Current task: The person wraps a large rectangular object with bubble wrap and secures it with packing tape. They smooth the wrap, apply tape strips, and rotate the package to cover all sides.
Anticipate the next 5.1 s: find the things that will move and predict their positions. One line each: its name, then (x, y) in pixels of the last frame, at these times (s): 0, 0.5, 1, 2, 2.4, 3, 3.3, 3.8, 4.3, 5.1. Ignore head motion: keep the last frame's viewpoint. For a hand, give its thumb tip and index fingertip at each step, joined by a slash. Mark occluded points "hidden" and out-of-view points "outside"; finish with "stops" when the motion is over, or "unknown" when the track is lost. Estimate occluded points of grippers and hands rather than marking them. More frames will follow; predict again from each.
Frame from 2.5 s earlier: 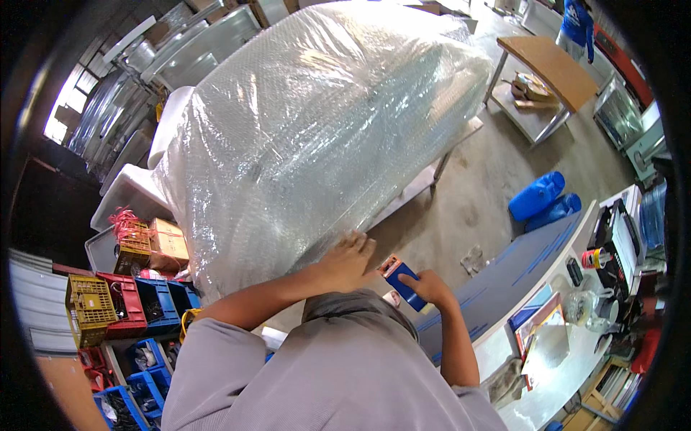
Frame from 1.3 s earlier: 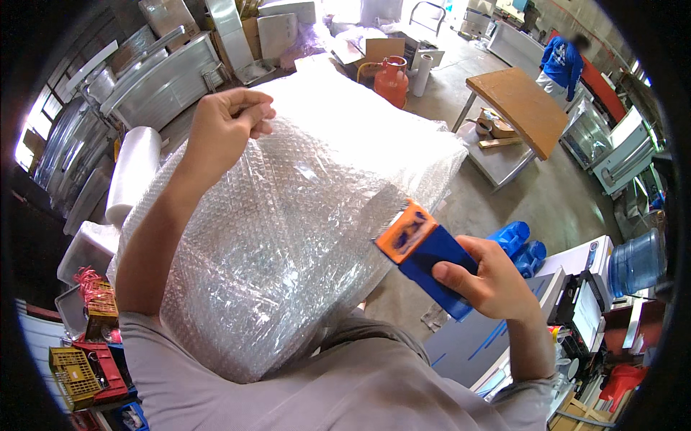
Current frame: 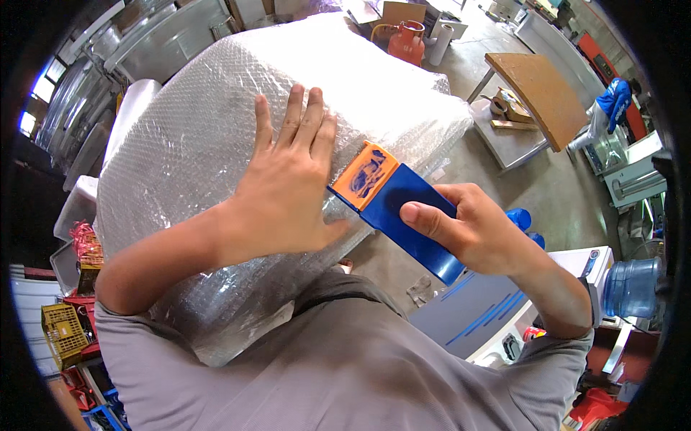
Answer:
blue and orange tape dispenser: (395, 209) (413, 242) (411, 237) (377, 253) (369, 246) (363, 324) (337, 342) (326, 334) (295, 359) (241, 393)
left hand: (332, 209)/(326, 116) (315, 188)/(342, 131) (330, 175)/(347, 124) (360, 247)/(383, 213) (339, 242)/(357, 217) (346, 253)/(355, 232) (307, 261)/(327, 246) (249, 323)/(262, 308) (254, 358)/(259, 349) (227, 374)/(235, 372)
right hand: (404, 210)/(408, 233) (426, 252)/(416, 257) (421, 245)/(409, 245) (371, 245)/(375, 254) (363, 246)/(376, 244) (355, 317)/(367, 318) (330, 335)/(343, 337) (327, 329)/(324, 332) (289, 362)/(295, 360) (238, 403)/(250, 389)

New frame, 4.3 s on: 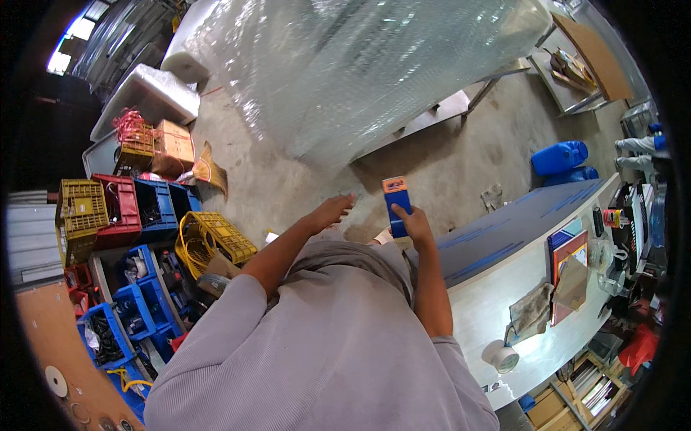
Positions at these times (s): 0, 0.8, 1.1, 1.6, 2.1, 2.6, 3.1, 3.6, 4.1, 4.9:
blue and orange tape dispenser: (397, 206) (328, 239) (330, 235) (332, 238) (311, 239) (319, 242) (316, 234) (324, 217) (344, 215) (337, 215)
left hand: (350, 198)/(349, 200) (313, 211)/(323, 212) (315, 209)/(324, 209) (321, 209)/(330, 211) (307, 209)/(315, 211) (316, 207)/(322, 211) (309, 202)/(316, 207) (314, 190)/(321, 192) (330, 187)/(338, 187) (291, 172)/(296, 169)
right hand: (393, 206)/(394, 212) (322, 252)/(341, 235) (323, 248)/(348, 233) (324, 251)/(350, 236) (306, 254)/(329, 244) (313, 255)/(333, 250) (308, 246)/(331, 244) (313, 230)/(334, 224) (336, 232)/(356, 226) (327, 230)/(346, 215)

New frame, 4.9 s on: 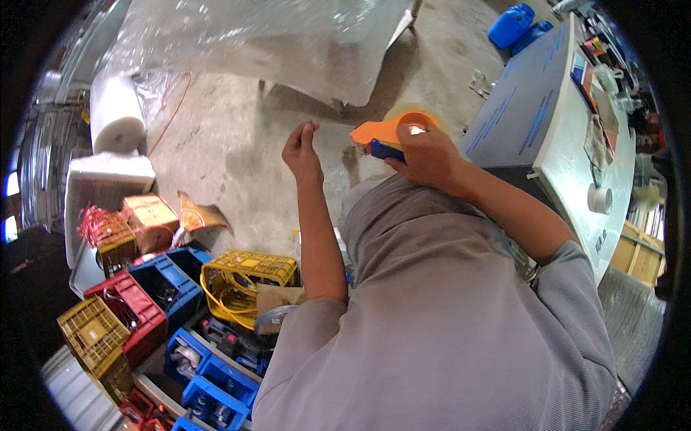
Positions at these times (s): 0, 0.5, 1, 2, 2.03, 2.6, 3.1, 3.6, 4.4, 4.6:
blue and orange tape dispenser: (395, 137) (390, 126) (390, 104) (379, 100) (378, 99) (370, 106) (381, 110) (384, 114) (381, 131) (377, 135)
left hand: (307, 127)/(308, 123) (285, 88)/(285, 85) (293, 70)/(267, 90) (247, 228)/(241, 226) (252, 230)/(242, 225) (359, 156)/(336, 135) (404, 53)/(398, 36) (374, 36)/(387, 22) (381, 32)/(400, 23) (383, 33)/(401, 24)
right hand: (393, 160)/(404, 132) (381, 148)/(401, 122) (381, 126)/(400, 103) (378, 127)/(383, 99) (378, 128)/(383, 100) (378, 121)/(370, 103) (385, 128)/(386, 114) (385, 143)/(390, 117) (381, 153)/(381, 134) (376, 158)/(378, 141)

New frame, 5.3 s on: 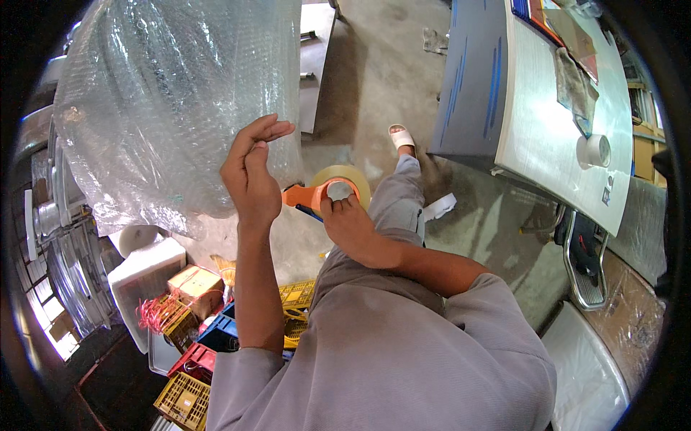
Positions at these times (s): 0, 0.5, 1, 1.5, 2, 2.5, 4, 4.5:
blue and orange tape dispenser: (327, 195) (332, 196) (336, 150) (322, 75) outside outside outside outside
left hand: (259, 147)/(276, 118) (261, 146)/(279, 119) (242, 139)/(265, 124) (245, 143)/(265, 138) (239, 162)/(260, 167) (284, 159)/(281, 176) outside outside
right hand: (331, 217)/(330, 203) (341, 218)/(335, 203) (341, 184)/(340, 157) (316, 124)/(318, 98) (309, 37)/(313, 18) (318, 0)/outside outside outside

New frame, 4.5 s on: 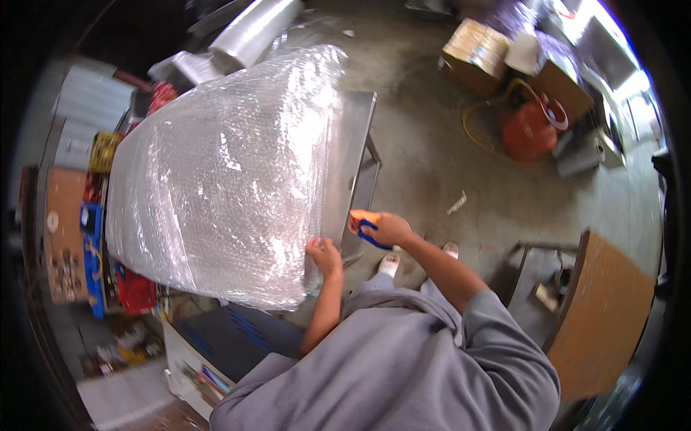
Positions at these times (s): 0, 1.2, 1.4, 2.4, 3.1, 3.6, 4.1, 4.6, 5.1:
blue and orange tape dispenser: (368, 227) (384, 128) (367, 123) (333, 98) (333, 98) (333, 98) (333, 98) (346, 112) (346, 186)
large sheet of bubble wrap: (227, 189) (227, 189) (227, 189) (247, 185) (248, 181) (255, 184) (252, 185) (225, 182) (226, 178)
left hand: (327, 238)/(312, 237) (344, 197)/(313, 186) (299, 257)/(272, 281) (306, 296)/(324, 292) (314, 292)/(312, 286) (324, 314)/(313, 299) (311, 284)/(316, 278) (312, 279)/(320, 282) (313, 268)/(319, 271)
right hand: (365, 228)/(379, 227) (401, 151)/(401, 137) (386, 145)/(381, 131) (335, 83)/(334, 91) (334, 102)/(324, 126) (332, 115)/(329, 141) (320, 122)/(327, 130) (370, 134)/(353, 120) (371, 179)/(368, 186)

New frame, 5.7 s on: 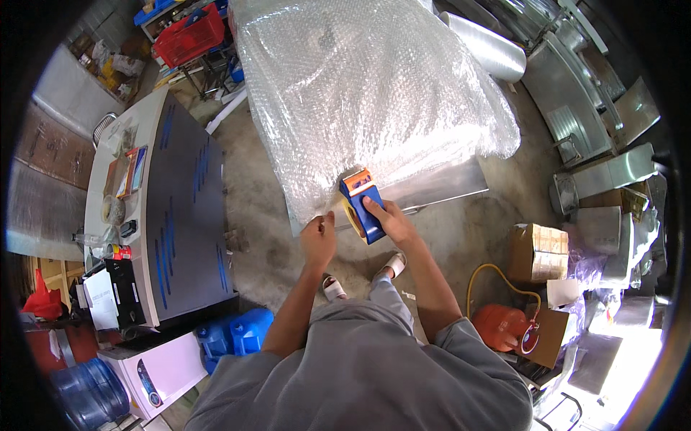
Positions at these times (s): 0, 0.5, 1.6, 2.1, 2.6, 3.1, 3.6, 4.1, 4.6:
blue and orange tape dispenser: (362, 206) (363, 225) (429, 187) (410, 215) (410, 215) (426, 226) (482, 165) (458, 196) (466, 206)
left hand: (330, 214)/(328, 225) (353, 245)/(366, 224) (330, 211)/(344, 192) (375, 216)/(387, 196) (366, 199)/(384, 181) (360, 196)/(377, 179) (357, 198)/(372, 179) (411, 201)/(427, 176) (400, 171)/(418, 158)
right hand: (367, 197)/(363, 215) (355, 213)/(352, 221) (408, 174)/(394, 189) (381, 198)/(385, 213) (384, 200)/(393, 212) (398, 221)/(405, 217) (444, 151)/(433, 170) (417, 178)/(419, 195) (420, 207)/(429, 203)

